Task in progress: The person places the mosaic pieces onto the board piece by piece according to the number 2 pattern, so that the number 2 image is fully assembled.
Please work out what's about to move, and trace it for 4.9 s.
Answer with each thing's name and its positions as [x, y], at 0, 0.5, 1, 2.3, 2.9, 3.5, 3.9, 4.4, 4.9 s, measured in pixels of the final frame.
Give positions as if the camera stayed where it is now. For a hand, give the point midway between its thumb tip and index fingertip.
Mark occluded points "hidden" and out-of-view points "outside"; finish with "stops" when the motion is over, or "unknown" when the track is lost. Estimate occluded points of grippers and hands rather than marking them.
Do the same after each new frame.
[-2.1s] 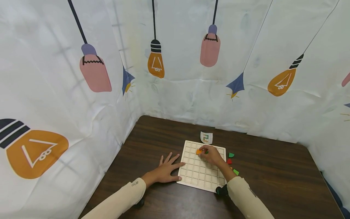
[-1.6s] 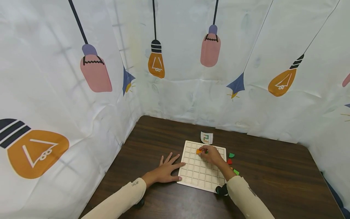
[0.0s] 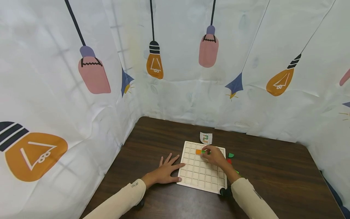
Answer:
right hand: [197, 154] [208, 157] [215, 159] [231, 174] [231, 175] [231, 174] [234, 175] [234, 175] [235, 172]

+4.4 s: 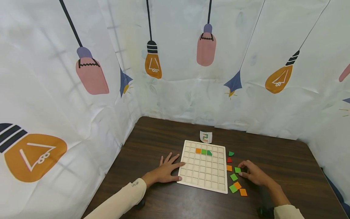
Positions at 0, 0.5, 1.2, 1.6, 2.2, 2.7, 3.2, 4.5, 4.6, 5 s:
light green square tile: [238, 170] [238, 167] [236, 166] [233, 165] [227, 163] [222, 161] [218, 160] [210, 159] stops
right hand: [234, 173] [235, 171] [233, 169] [229, 168] [223, 166] [219, 164] [214, 162] [205, 160] stops

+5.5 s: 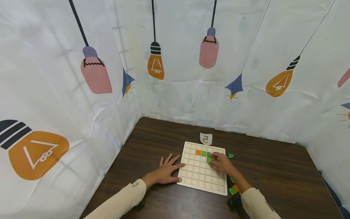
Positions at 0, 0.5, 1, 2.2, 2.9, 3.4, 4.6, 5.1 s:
right hand: [204, 162] [204, 162] [204, 162] [215, 158] [228, 159] stops

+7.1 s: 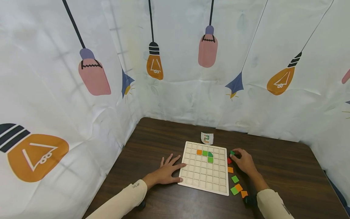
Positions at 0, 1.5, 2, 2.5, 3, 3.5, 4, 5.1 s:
dark green quarter-circle tile: [232, 153] [231, 155] [229, 155] [227, 156] [222, 158] [217, 162] [213, 164] [211, 165]
right hand: [228, 155] [226, 157] [225, 156] [222, 157] [217, 161] [212, 165] [208, 167] [205, 168]

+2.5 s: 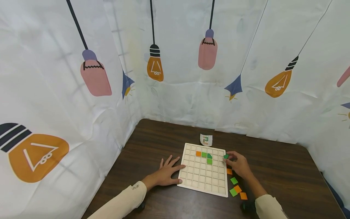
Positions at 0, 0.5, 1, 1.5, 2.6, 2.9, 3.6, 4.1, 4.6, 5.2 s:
dark green quarter-circle tile: [226, 157] [221, 160] [216, 163] [212, 165] [210, 166] stops
right hand: [221, 159] [216, 163] [211, 166] [207, 168] [205, 169] [205, 169] [204, 169] [204, 169] [213, 163] [225, 173]

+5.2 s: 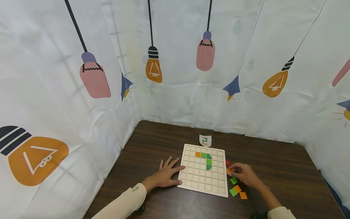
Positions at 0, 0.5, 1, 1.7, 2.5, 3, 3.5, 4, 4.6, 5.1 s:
light green square tile: [234, 181] [233, 180] [233, 177] [234, 178] [234, 179] [234, 179] [234, 177] [235, 172] [230, 171] [222, 168]
right hand: [225, 173] [227, 178] [228, 179] [229, 179] [228, 180] [229, 181] [228, 179] [229, 174] [224, 173] [217, 171]

